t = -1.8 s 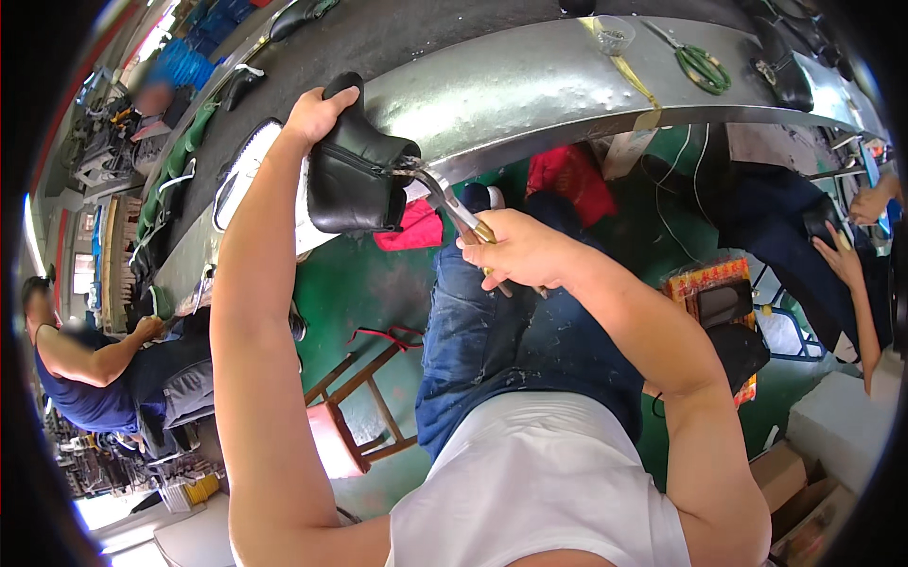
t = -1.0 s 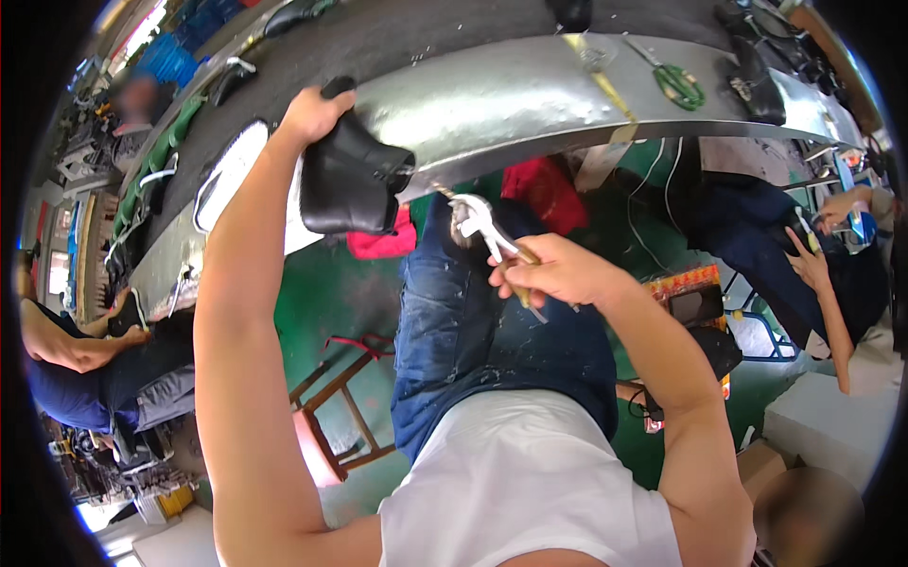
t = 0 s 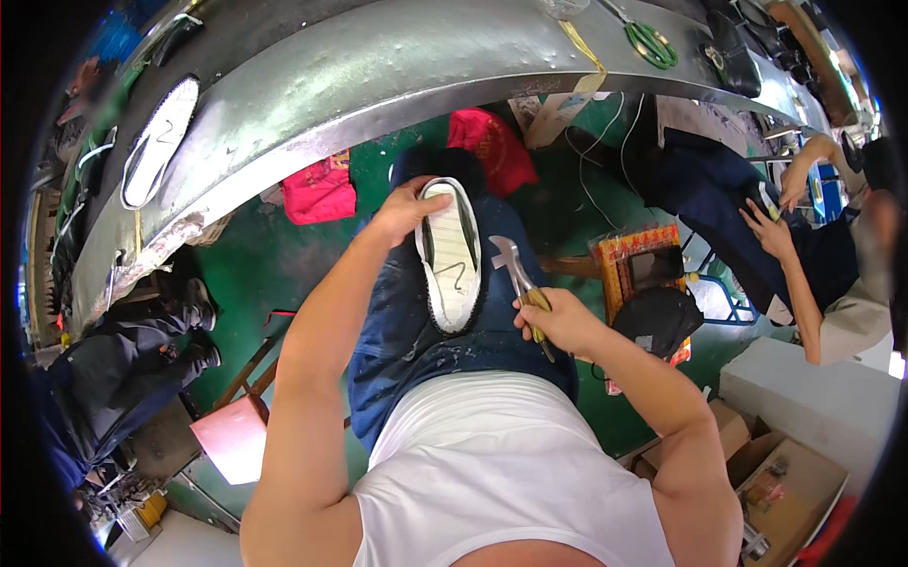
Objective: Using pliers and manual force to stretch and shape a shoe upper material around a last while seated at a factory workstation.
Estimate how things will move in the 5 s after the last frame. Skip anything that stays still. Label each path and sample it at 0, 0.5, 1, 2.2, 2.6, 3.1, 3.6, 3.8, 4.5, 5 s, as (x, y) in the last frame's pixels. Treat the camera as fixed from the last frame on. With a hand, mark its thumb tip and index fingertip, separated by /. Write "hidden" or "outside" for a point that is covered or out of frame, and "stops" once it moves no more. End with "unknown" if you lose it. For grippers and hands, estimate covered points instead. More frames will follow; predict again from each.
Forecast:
metal lasting pliers: (522, 283) (496, 274) (488, 246) (522, 240) (502, 293) (499, 280) (504, 260) (501, 248) (492, 226) (500, 269)
black ankle boot on last: (450, 255) (450, 267) (459, 275) (477, 268) (481, 260) (480, 259) (482, 253) (484, 255) stops
left hand: (447, 201)/(433, 178) (435, 243)/(417, 189) (439, 224)/(444, 194) (452, 297)/(442, 237) (479, 308)/(437, 258) (427, 254)/(450, 253) (445, 256)/(441, 245) (450, 260)/(438, 240) (474, 276)/(477, 242) (473, 294)/(438, 256)
right hand: (518, 310)/(516, 313) (508, 319)/(495, 309) (494, 268)/(499, 268) (506, 272)/(520, 258) (528, 310)/(520, 278) (527, 303)/(527, 284) (529, 275)/(526, 254) (525, 264)/(523, 247) (502, 242)/(516, 242) (512, 286)/(528, 291)

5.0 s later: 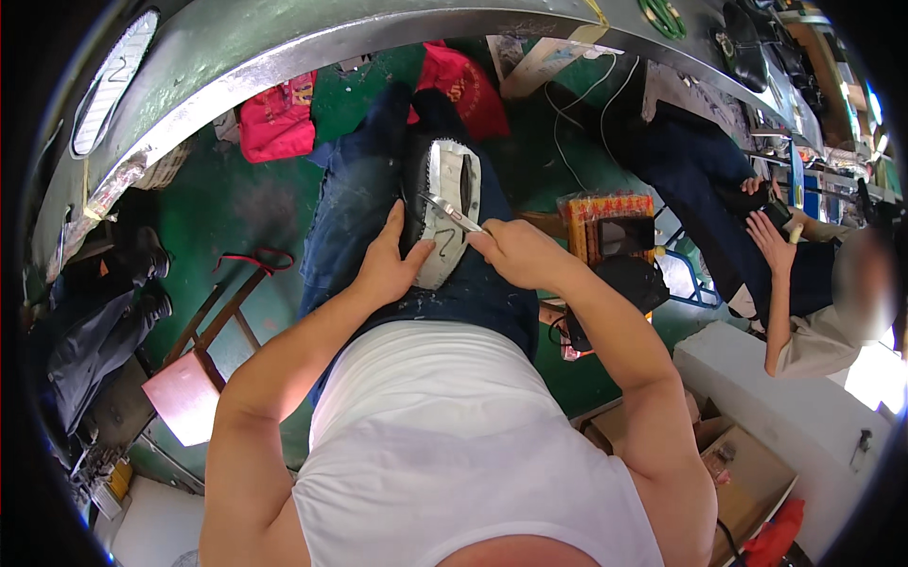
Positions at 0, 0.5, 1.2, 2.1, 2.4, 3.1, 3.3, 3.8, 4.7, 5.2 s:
metal lasting pliers: (460, 220) (521, 236) (489, 256) (474, 218) (471, 239) (462, 209) (475, 206) (474, 201) (461, 153) (463, 204)
black ankle boot on last: (445, 210) (438, 185) (451, 215) (451, 207) (453, 206) (437, 203) (441, 204) stops
left hand: (429, 244)/(394, 201) (403, 241)/(408, 165) (425, 238)/(417, 209) (410, 200)/(424, 187) (438, 209)/(423, 171) (421, 214)/(406, 165) (423, 215)/(401, 168) (424, 217)/(406, 167) (436, 212)/(445, 174) (442, 214)/(397, 171)
right hand: (471, 239)/(489, 245) (522, 246)/(505, 255) (506, 290)/(502, 258) (493, 246)/(511, 236) (471, 261)/(483, 259) (459, 236)/(463, 239) (482, 235)/(476, 239) (496, 227)/(486, 237) (469, 178)/(490, 200) (472, 226)/(488, 225)

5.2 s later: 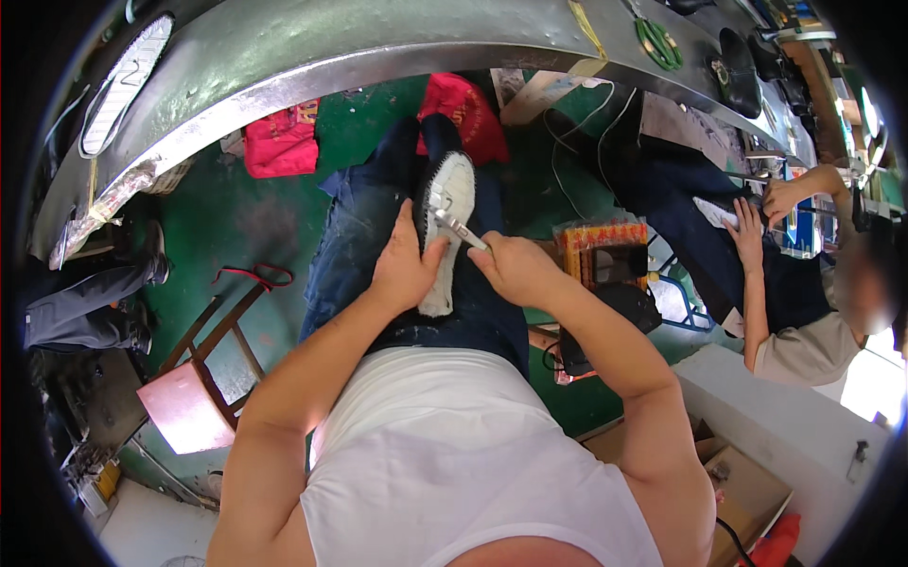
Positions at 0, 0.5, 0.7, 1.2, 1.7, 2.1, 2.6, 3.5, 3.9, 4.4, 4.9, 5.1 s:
metal lasting pliers: (463, 232) (452, 271) (455, 261) (456, 247) (467, 261) (516, 270) (494, 256) outside (454, 6) (477, 3) stops
black ankle boot on last: (445, 231) (446, 230) (445, 232) (445, 234) (437, 235) (445, 256) (418, 220) outside outside outside stops
left hand: (442, 241)/(400, 198) (436, 277)/(404, 212) (436, 279)/(404, 214) (439, 280)/(407, 216) (424, 191)/(415, 187) (368, 189)/(421, 184) (375, 186)/(436, 195) outside outside (138, 89)/(117, 47) (164, 41)/(153, 25) unknown
right hand: (471, 255)/(486, 253) (462, 289)/(479, 280) (464, 287)/(475, 277) (464, 270)/(479, 269) (479, 281)/(489, 294) (510, 272)/(503, 289) (491, 259)/(489, 281) (481, 15)/(505, 4) (467, 20)/(490, 3) (490, 16)/(512, 1) (484, 15)/outside (479, 15)/outside

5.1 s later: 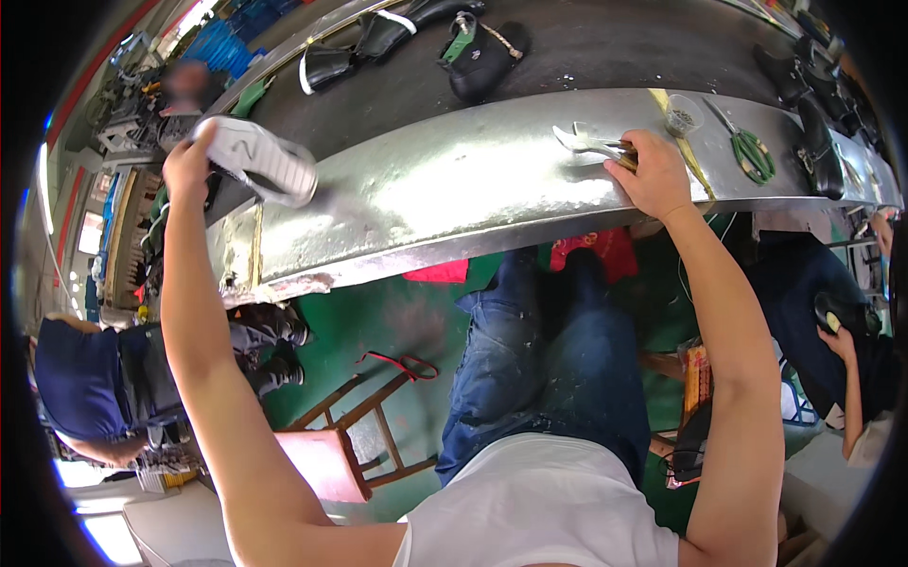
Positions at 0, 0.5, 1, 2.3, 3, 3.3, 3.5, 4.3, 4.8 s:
metal lasting pliers: (603, 147) (607, 141) (633, 319) (596, 372) (616, 364) (597, 334) (599, 346) (669, 323) (548, 375)
black ankle boot on last: (258, 160) (347, 200) (531, 347) (559, 383) (566, 375) (566, 375) (566, 369) (568, 365) (465, 365)
left hand: (211, 124)/(211, 132) (357, 218)/(324, 194) (544, 378)/(527, 339) (560, 339)/(564, 308) (569, 326)/(571, 301) (569, 341)/(571, 300) (568, 350)/(553, 306) (535, 412)/(541, 342) (402, 325)/(447, 311)
right hand: (610, 163)/(625, 143) (614, 153)/(631, 137) (623, 350)/(626, 342) (587, 398)/(591, 405) (608, 396)/(612, 396) (601, 360)/(607, 358) (600, 366)/(605, 373) (606, 403)/(620, 340) (531, 432)/(541, 385)

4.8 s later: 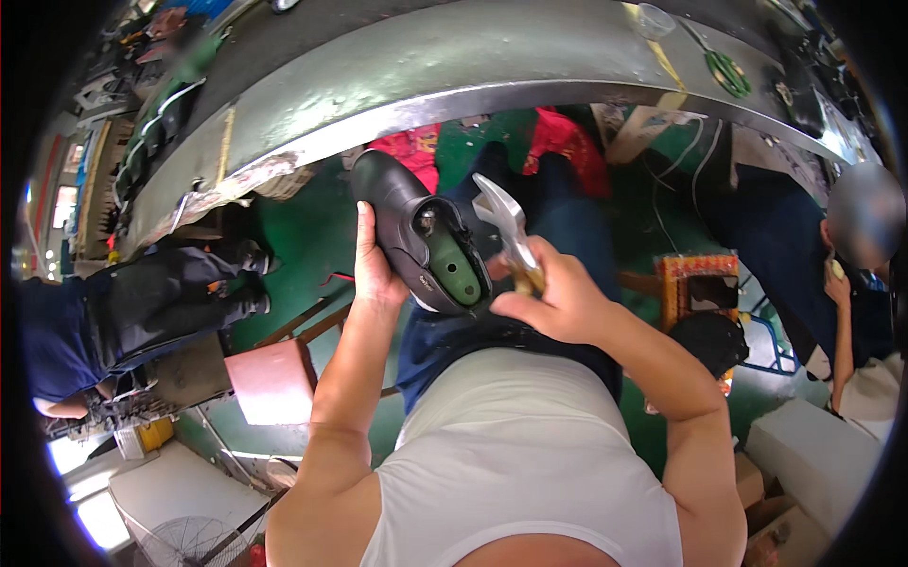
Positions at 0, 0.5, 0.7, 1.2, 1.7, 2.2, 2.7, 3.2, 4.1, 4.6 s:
metal lasting pliers: (514, 241) (474, 189) (466, 165) (406, 145) (401, 130) (427, 157) (428, 275) (523, 307) (541, 323) (541, 323)
black ankle boot on last: (421, 237) (331, 104) (328, 106) (304, 108) (312, 115) (312, 112) (307, 110) (332, 104) (404, 120) (416, 123)
left hand: (357, 204)/(405, 194) (316, 36)/(317, 59) (349, 43)/(316, 59) (318, 43)/(315, 70) (322, 45)/(294, 68) (338, 41)/(291, 51) (320, 42)/(288, 65) (324, 43)/(307, 68) (341, 62)/(367, 77) (357, 68)/(403, 73)
right hand: (496, 308)/(506, 255) (467, 230)/(475, 240) (444, 202)/(451, 213) (385, 191)/(389, 199) (373, 158)/(375, 178) (401, 202)/(403, 213) (439, 324)/(444, 338) (537, 327)/(545, 309) (478, 177)/(480, 185) (461, 277)/(457, 269)

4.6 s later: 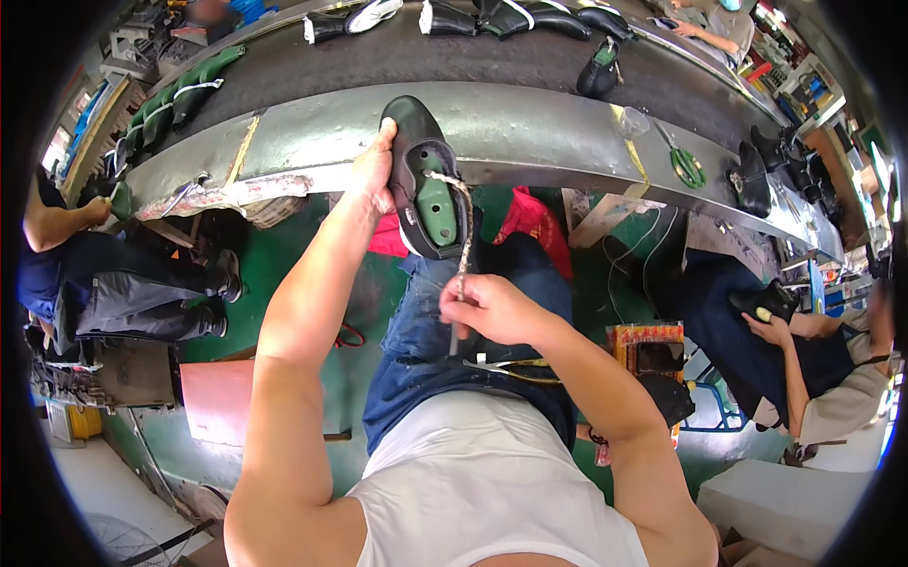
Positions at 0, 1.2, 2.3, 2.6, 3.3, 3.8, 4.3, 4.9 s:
metal lasting pliers: (508, 369) (508, 369) (658, 169) (594, 165) (569, 234) (568, 284) (530, 299) (567, 358)
black ankle boot on last: (426, 180) (442, 186) (453, 172) (446, 180) (499, 241) (461, 333) (495, 315) (524, 324)
left hand: (391, 119)/(425, 134) (400, 125)/(427, 141) (407, 111)/(440, 126) (404, 120)/(423, 137) (471, 268)/(460, 240) (408, 338)/(437, 296) (493, 283)/(486, 259) (512, 334)/(501, 301)
right hand: (447, 317)/(444, 310) (517, 269)/(532, 213) (605, 174)/(637, 150) (570, 193)/(594, 181) (515, 282)/(524, 246) (549, 320)/(558, 308) (511, 336)/(525, 313) (561, 379)/(558, 384)

